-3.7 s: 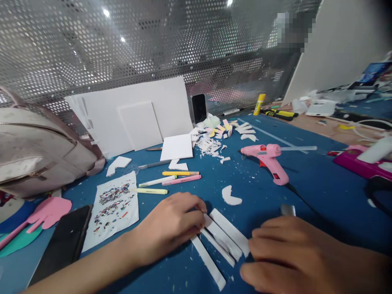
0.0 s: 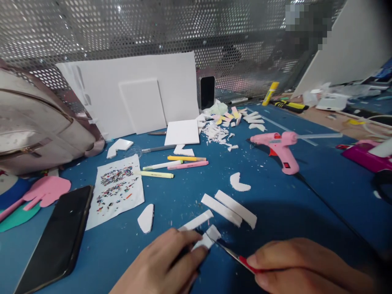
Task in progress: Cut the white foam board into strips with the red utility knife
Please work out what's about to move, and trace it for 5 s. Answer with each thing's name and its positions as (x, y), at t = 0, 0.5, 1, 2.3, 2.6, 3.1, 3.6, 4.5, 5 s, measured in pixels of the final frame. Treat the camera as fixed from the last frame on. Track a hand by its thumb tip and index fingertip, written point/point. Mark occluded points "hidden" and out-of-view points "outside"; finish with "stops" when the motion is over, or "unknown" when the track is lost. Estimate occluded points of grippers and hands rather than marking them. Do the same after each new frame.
red utility knife: hidden (264, 258) (258, 243) (190, 143) (184, 162) (176, 175) (180, 162) (178, 170) (178, 174)
white foam strip: (205, 242) (206, 242) (209, 281) (181, 202) (177, 200) (171, 200) (169, 206) (177, 215) (170, 200)
left hand: (193, 266)/(207, 251) (185, 247)/(204, 243) (207, 274)/(215, 276) (183, 205)/(179, 183) (178, 202)/(171, 188) (169, 197)/(164, 187) (167, 204)/(162, 190) (177, 213)/(176, 193) (168, 202)/(165, 184)

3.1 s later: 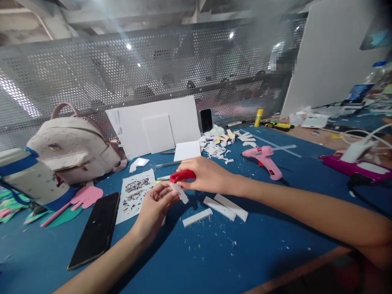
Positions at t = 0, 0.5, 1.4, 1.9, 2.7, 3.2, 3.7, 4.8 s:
red utility knife: (183, 176) (185, 166) (184, 171) (184, 175) (184, 174) (184, 172) (184, 178) (185, 168)
white foam strip: (180, 193) (179, 195) (184, 203) (179, 192) (178, 192) (175, 198) (176, 191) (179, 191)
left hand: (179, 189)/(175, 186) (178, 191)/(174, 187) (184, 198)/(183, 190) (178, 191)/(176, 183) (178, 192)/(175, 185) (174, 188)/(173, 191) (168, 185)/(170, 186) (172, 187)/(173, 188)
right hand: (180, 184)/(182, 182) (181, 173)/(180, 172) (180, 179)/(180, 179) (177, 188)/(179, 185) (174, 186)/(177, 185) (174, 182)/(176, 180) (178, 188)/(182, 184) (175, 183)/(176, 180)

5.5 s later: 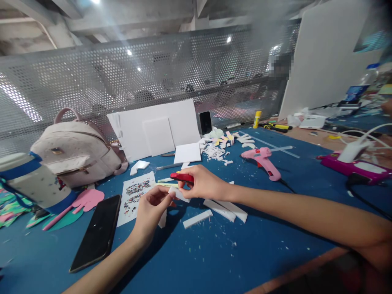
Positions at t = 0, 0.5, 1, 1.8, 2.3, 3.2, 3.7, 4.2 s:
red utility knife: (183, 177) (193, 154) (206, 148) (207, 143) (200, 149) (246, 169) (236, 171) (238, 172)
white foam strip: (179, 195) (182, 198) (182, 199) (183, 200) (189, 210) (197, 231) stops
white foam strip: (197, 219) (197, 219) (197, 219) (197, 219) (197, 219) (199, 214) (199, 210) (207, 219)
left hand: (173, 190)/(172, 194) (179, 192)/(175, 192) (179, 193)/(177, 190) (179, 194)/(178, 190) (185, 203)/(187, 198) (184, 222)/(192, 217) (187, 210)/(197, 207) (194, 212)/(205, 216)
right hand: (174, 191)/(177, 188) (187, 166)/(187, 160) (207, 154)/(207, 147) (203, 153)/(204, 148) (196, 155)/(196, 151) (226, 172)/(225, 188) (220, 174)/(218, 189) (224, 174)/(222, 189)

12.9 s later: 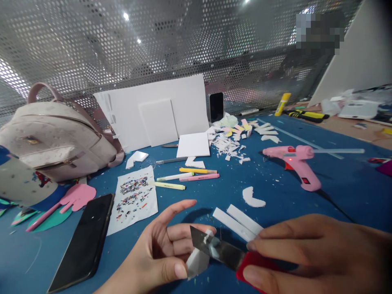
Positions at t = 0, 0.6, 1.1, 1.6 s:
red utility knife: (248, 263) (262, 251) (262, 253) (221, 146)
triangular white foam piece: (198, 261) (196, 248) (206, 253) (195, 235)
left hand: (184, 271)/(193, 203) (181, 257)/(188, 197) (196, 259)/(198, 202) (188, 245)/(190, 198)
right hand: (273, 285)/outside (277, 274)/(266, 277) (227, 232)/(223, 223) (228, 143)/(228, 144)

